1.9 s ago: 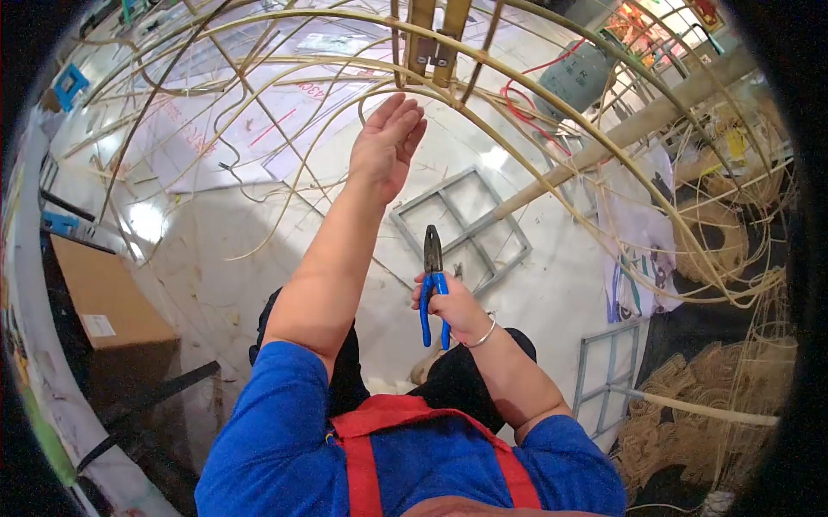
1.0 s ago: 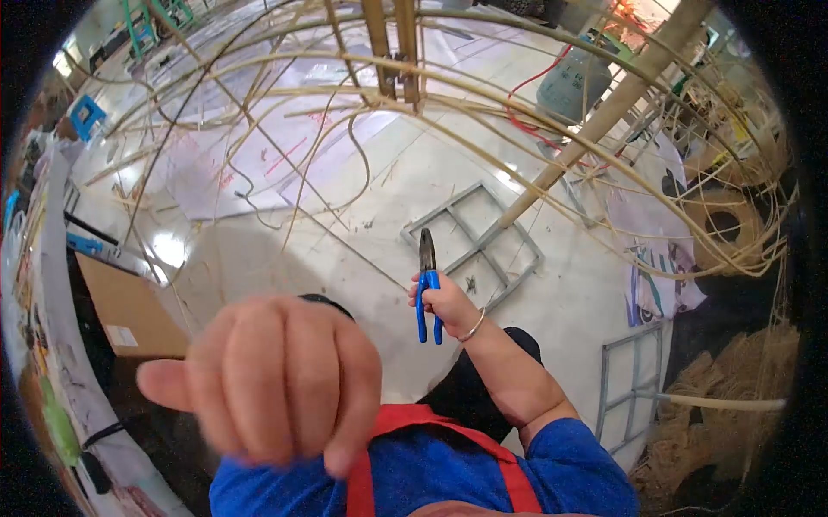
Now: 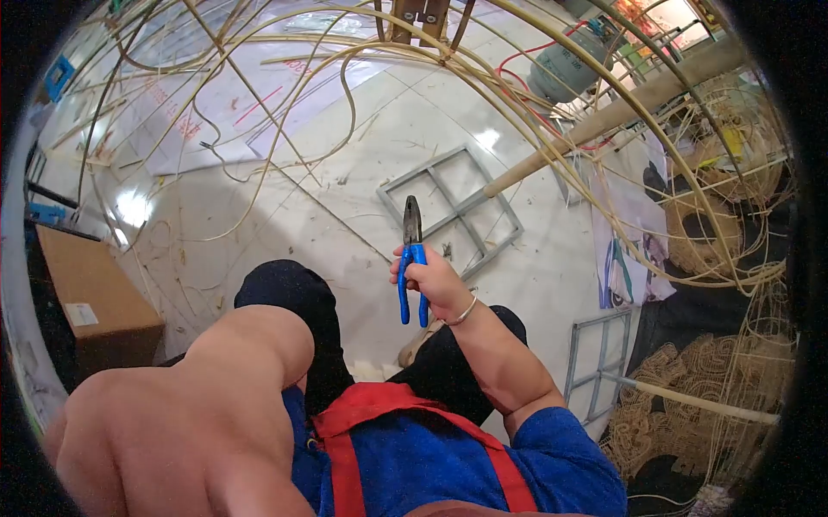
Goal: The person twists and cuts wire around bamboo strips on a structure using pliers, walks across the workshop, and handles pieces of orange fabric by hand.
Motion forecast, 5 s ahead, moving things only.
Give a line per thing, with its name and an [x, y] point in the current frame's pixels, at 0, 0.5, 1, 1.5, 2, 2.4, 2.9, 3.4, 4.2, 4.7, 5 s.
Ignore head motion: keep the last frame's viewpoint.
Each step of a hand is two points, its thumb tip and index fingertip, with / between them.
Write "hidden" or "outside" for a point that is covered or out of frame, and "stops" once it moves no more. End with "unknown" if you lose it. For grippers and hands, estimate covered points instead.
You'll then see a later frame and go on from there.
blue-handled pliers: [413, 248] [413, 247] [411, 248] [408, 246] [403, 247] [407, 229] [417, 235] [344, 264] hidden hidden hidden
left hand: [86, 490]/[119, 493] [81, 478]/[115, 477] [70, 455]/[112, 458] [69, 440]/[98, 427] [56, 437]/[67, 415] [182, 86]/[263, 147] [373, 146]/[367, 179] [259, 160]/[278, 174] unknown
right hand: [407, 272]/[398, 253] [405, 269]/[397, 253] [403, 267]/[396, 254] [401, 267]/[394, 253] [397, 267]/[390, 253] [398, 242]/[394, 229] [411, 243]/[408, 234] [319, 259]/[316, 248] unknown

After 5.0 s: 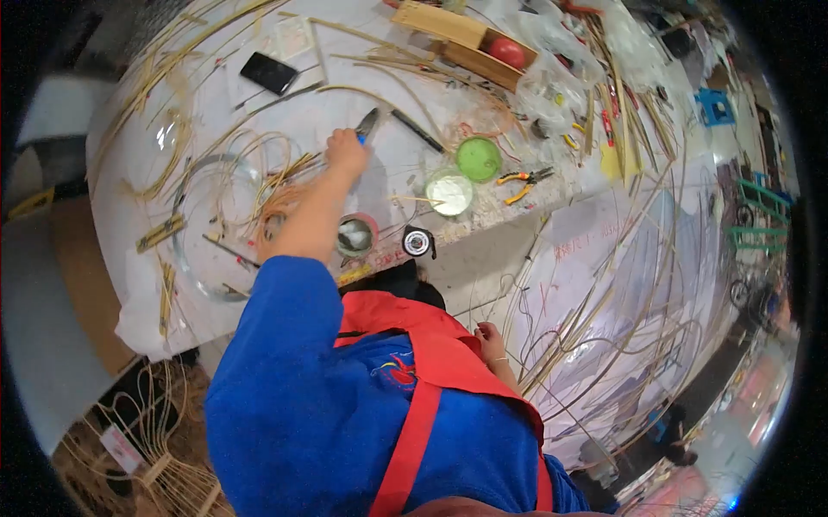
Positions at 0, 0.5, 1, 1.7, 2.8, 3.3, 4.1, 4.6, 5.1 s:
left hand: [366, 149]/[351, 137] [282, 230]/[288, 236] [234, 308]/[232, 310] [262, 308]/[256, 305] [525, 270]/[523, 257] [617, 215]/[606, 219] [666, 207]/[661, 201] [700, 183]/[696, 182] [673, 158]/[666, 153]
right hand: [476, 331]/[479, 325] [487, 328]/[489, 319] [522, 344]/[524, 338] [555, 374]/[556, 367] [634, 350]/[629, 346] [655, 318]/[652, 317] [702, 270]/[699, 269] [683, 305]/[679, 307] [679, 305]/[674, 306]

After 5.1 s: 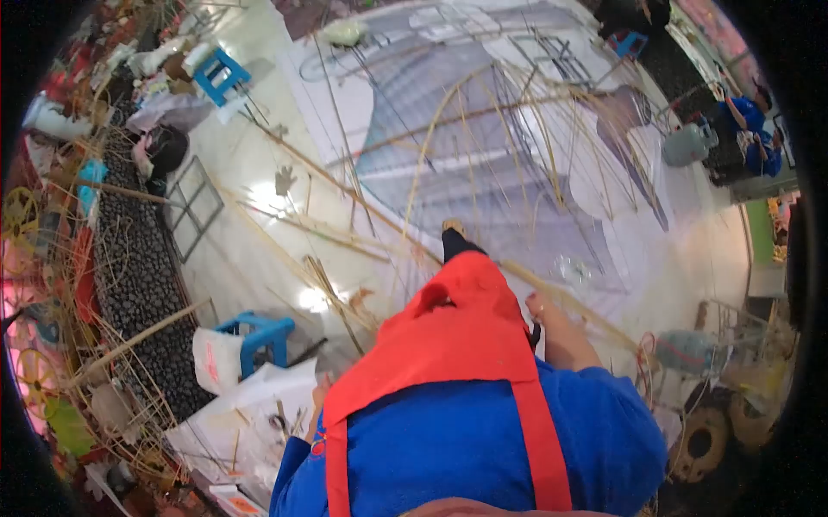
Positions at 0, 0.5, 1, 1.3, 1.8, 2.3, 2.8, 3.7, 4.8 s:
left hand: [330, 378]/[330, 381] [343, 247]/[341, 253] [336, 243]/[338, 252] [305, 155]/[300, 161] [257, 106]/[255, 114] [252, 117]/[250, 123] [186, 47]/[190, 50] [188, 41]/[188, 44] [198, 7]/[198, 10]
right hand: [526, 300]/[528, 299] [531, 172]/[533, 175] [545, 155]/[547, 159] [505, 114]/[507, 121] [431, 66]/[435, 66] outside outside outside outside

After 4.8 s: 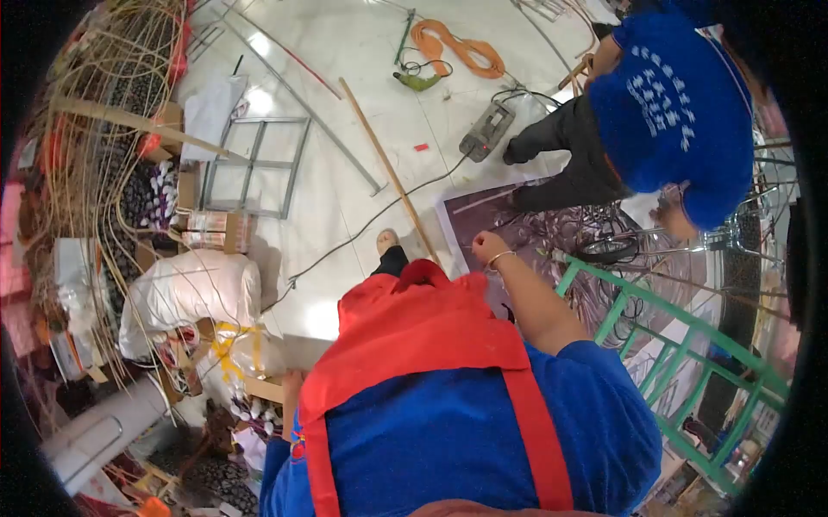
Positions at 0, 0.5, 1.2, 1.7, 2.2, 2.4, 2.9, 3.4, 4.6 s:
bundle of orange fabric strips: [453, 48] [453, 48] [453, 48] [453, 48] [442, 47] [437, 30] [435, 3] outside outside
left hand: [301, 365]/[305, 370] [278, 161]/[278, 165] [330, 17]/[328, 21] outside [343, 1]/outside outside outside outside outside
right hand: [475, 245]/[477, 244] [477, 175]/[479, 180] [440, 17]/[441, 21] [422, 19]/[424, 25] [421, 28]/[424, 31] [425, 13]/[425, 15] outside outside outside

